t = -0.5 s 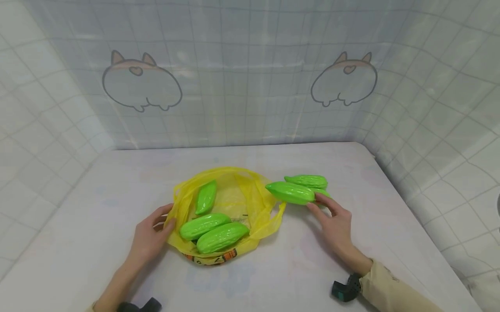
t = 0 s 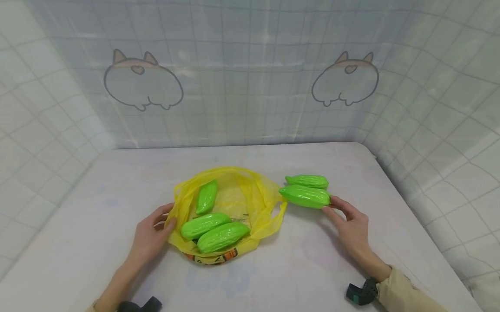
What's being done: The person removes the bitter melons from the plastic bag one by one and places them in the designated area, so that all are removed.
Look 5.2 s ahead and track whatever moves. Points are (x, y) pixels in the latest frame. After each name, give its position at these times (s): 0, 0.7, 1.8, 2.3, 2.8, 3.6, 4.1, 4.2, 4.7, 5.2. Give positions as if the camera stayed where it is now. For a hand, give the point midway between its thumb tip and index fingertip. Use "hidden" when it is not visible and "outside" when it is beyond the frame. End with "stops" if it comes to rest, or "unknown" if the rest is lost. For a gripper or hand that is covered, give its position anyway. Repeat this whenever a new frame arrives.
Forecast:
green bitter melon: (305, 196) (314, 203) (311, 211) stops
right hand: (321, 204) (333, 211) (325, 214) (325, 214) (329, 209) (335, 208) (315, 218) (309, 220) (285, 225) (260, 232)

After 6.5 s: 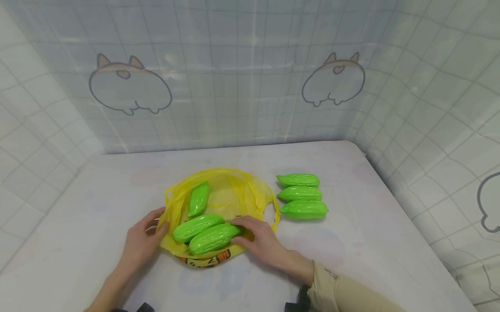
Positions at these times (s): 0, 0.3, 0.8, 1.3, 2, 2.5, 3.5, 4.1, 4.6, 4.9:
green bitter melon: (214, 238) (214, 238) (214, 238) (217, 237) (231, 225) (255, 207) (302, 183) (330, 177) (344, 175) (346, 178)
right hand: (223, 234) (223, 234) (223, 234) (226, 231) (243, 220) (268, 205) (315, 184) (345, 176) (358, 175) (360, 177)

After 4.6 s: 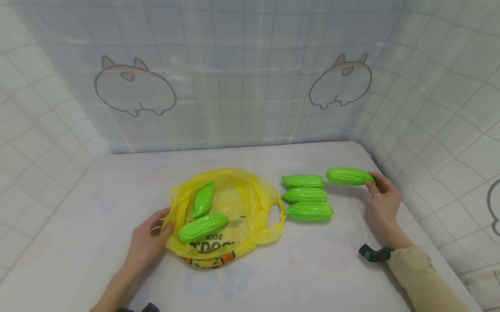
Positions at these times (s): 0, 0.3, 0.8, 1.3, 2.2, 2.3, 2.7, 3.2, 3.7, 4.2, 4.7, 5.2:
right hand: (363, 177) (365, 179) (362, 182) (363, 182) (362, 181) (362, 180) (362, 180) (367, 178) (353, 178) (339, 184) (333, 189) (322, 196)

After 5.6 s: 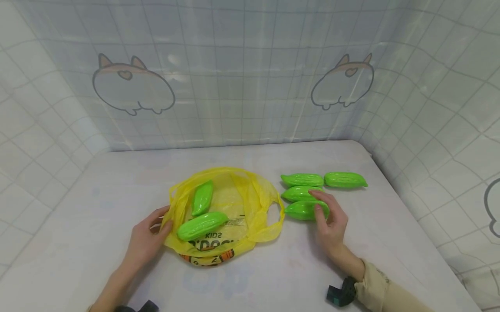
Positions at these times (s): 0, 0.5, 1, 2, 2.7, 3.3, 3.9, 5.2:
right hand: (309, 201) (295, 206) (279, 209) (245, 215) (229, 218) (215, 219) (212, 223) (215, 223)

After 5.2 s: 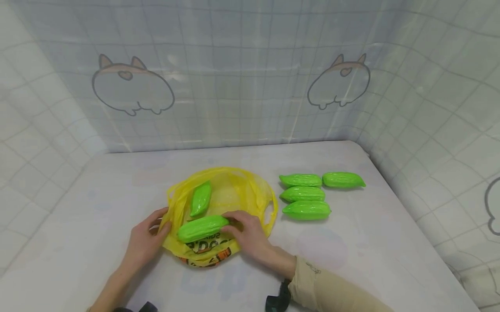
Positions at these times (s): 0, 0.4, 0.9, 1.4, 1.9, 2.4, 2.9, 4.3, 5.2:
green bitter melon: (202, 229) (206, 227) (211, 225) (226, 218) (232, 214) (247, 210) (264, 208) (324, 194) (348, 191)
right hand: (213, 225) (218, 223) (224, 222) (238, 216) (245, 213) (261, 211) (278, 209) (343, 198) (367, 194)

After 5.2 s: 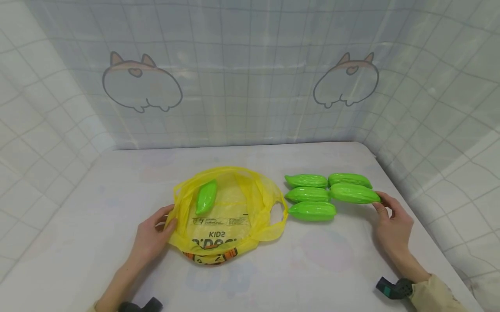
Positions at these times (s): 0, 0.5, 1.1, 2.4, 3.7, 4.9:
right hand: (373, 197) (375, 198) (371, 199) (373, 198) (302, 210) (234, 216)

